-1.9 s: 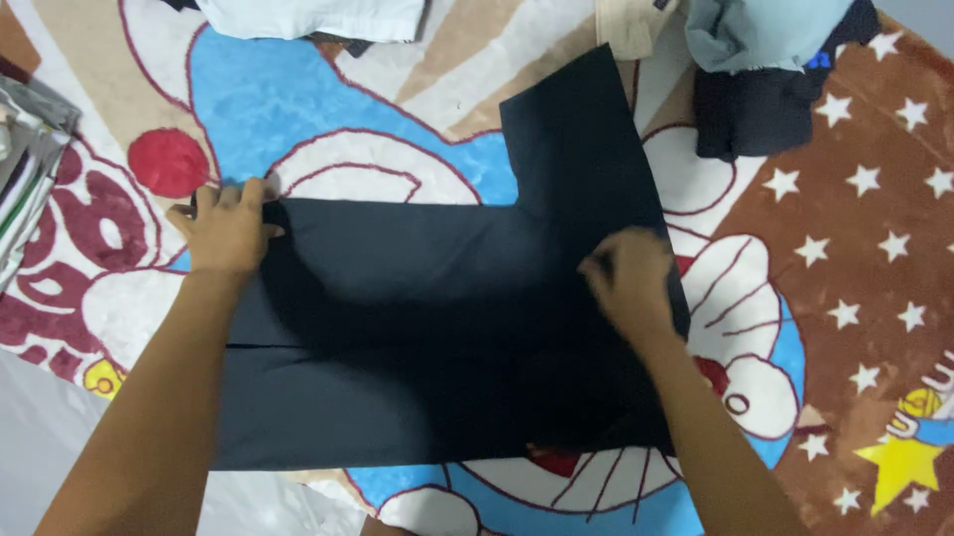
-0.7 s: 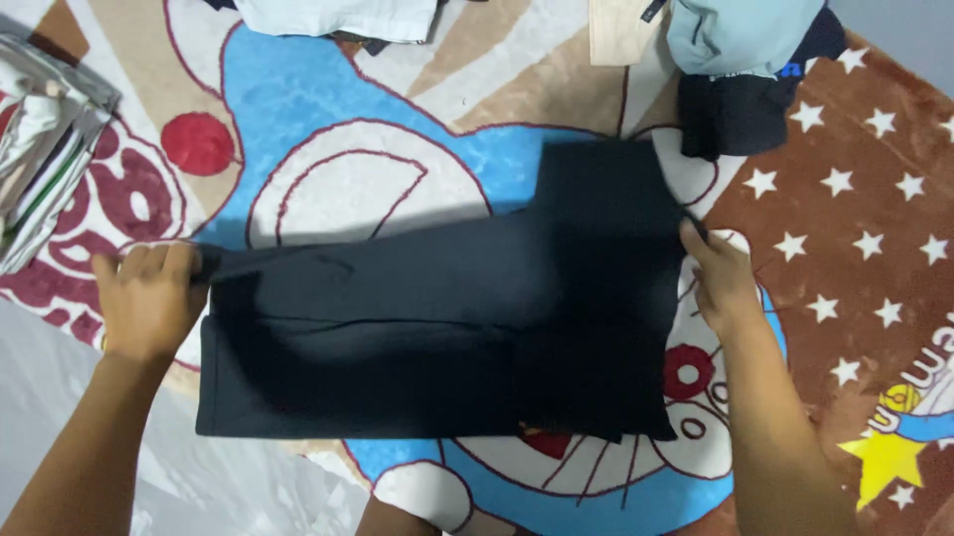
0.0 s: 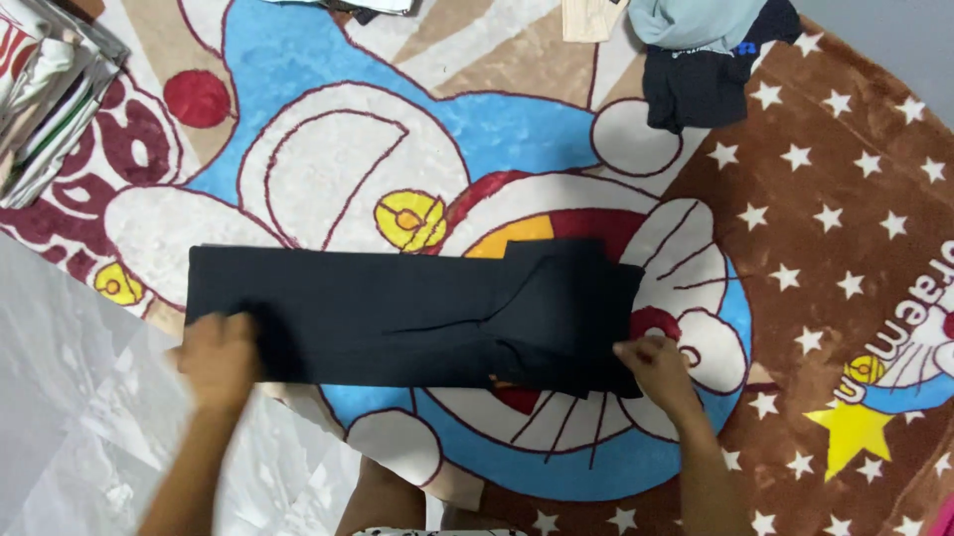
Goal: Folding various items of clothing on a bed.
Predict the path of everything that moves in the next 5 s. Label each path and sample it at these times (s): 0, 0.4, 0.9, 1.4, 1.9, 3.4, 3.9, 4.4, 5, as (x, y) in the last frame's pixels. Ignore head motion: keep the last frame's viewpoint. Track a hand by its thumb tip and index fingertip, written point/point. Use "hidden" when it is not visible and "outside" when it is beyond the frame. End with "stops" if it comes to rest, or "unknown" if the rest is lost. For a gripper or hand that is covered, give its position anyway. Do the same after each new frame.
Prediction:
black T-shirt with orange print: (417, 319) (384, 296) (400, 298) (449, 298) (531, 318) (619, 321) (631, 344) (329, 204) outside
left hand: (239, 340)/(238, 329) (477, 282)/(454, 266) (418, 308)/(406, 290) (271, 306)/(219, 288) (421, 356)/(411, 307) (557, 319)/(533, 303) (607, 349)/(591, 331) (124, 225)/(229, 251) outside
right hand: (615, 350)/(621, 350) (566, 304)/(587, 302) (580, 330)/(598, 323) (415, 330)/(419, 308) (475, 306)/(462, 313) (703, 363)/(690, 362) (681, 403)/(635, 362) (382, 240)/(377, 212) outside

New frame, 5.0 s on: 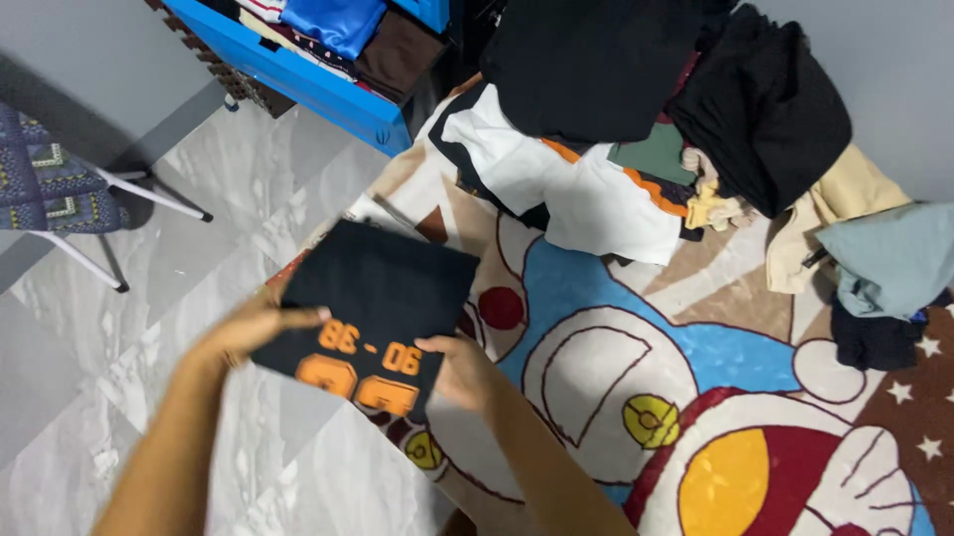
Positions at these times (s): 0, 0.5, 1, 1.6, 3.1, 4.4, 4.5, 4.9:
black T-shirt with orange print: (373, 316) (359, 285) (354, 205) stops
beige long-sleeved dress: (827, 211) (827, 211) (827, 211) (827, 211) outside outside outside outside
left hand: (326, 317)/(327, 279) (289, 288)/(278, 258) (509, 238)/(505, 215) (766, 245)/(758, 232) outside outside outside outside
right hand: (419, 340)/(399, 317) (400, 358)/(398, 344) (644, 340)/(626, 326) (870, 309)/(852, 302) outside outside outside outside

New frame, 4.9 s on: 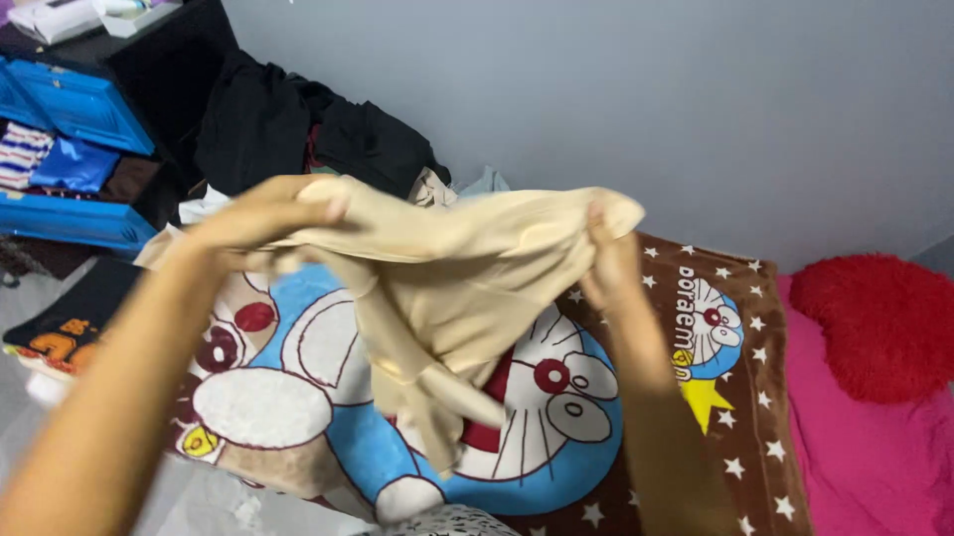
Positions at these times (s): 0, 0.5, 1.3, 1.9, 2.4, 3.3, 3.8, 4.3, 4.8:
beige long-sleeved dress: (447, 290) (469, 265) (467, 366) (471, 432) (471, 432) (453, 424) (460, 436) (465, 422) (450, 418)
left hand: (346, 206)/(351, 214) (340, 190)/(341, 178) (343, 446)/(363, 428) (383, 515)/(383, 509) (489, 404)/(488, 385) (501, 390)/(492, 395) (494, 393)/(485, 396) (496, 389)/(487, 379) (405, 391)/(404, 382)
right hand: (598, 203)/(580, 200) (619, 156)/(617, 163) (604, 430)/(587, 415) (588, 513)/(581, 516) (562, 385)/(556, 393) (538, 340)/(524, 347) (637, 394)/(644, 403) (647, 408)/(658, 404) (460, 377)/(467, 365)

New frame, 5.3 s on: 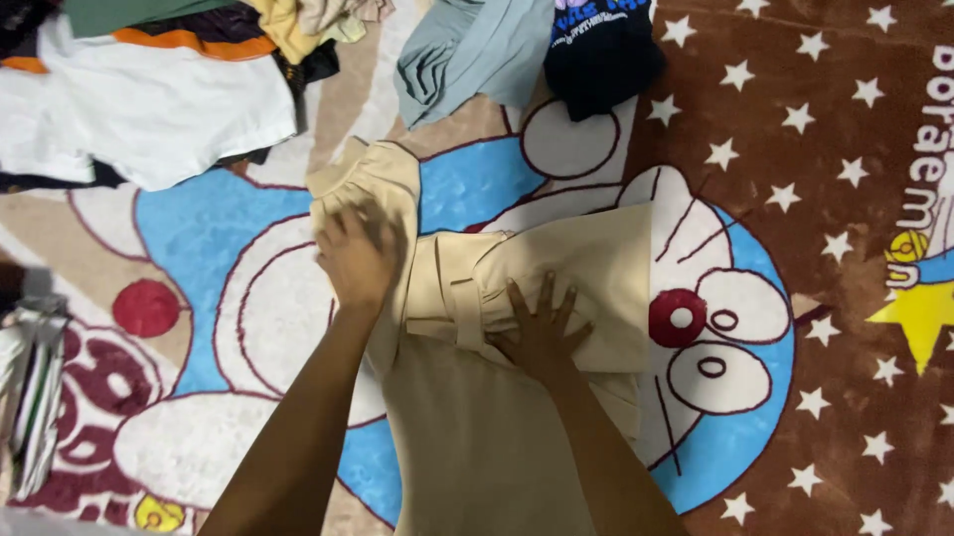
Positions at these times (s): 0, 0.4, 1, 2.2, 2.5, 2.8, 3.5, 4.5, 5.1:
beige long-sleeved dress: (492, 372) (506, 380) (509, 379) (514, 398) (515, 382) (518, 381) (514, 403) (450, 389) (456, 424)
left hand: (393, 233)/(350, 209) (326, 226)/(329, 220) (212, 292)/(224, 273) (446, 370)/(444, 347) (533, 441)/(535, 394) (638, 496)/(603, 465) outside outside outside
right hand: (483, 346)/(511, 284) (488, 346)/(514, 286) (469, 351)/(487, 300) (643, 399)/(643, 382) (631, 483)/(626, 448) (639, 534)/(634, 510) (603, 294)/(619, 273) (512, 534)/(464, 504) outside

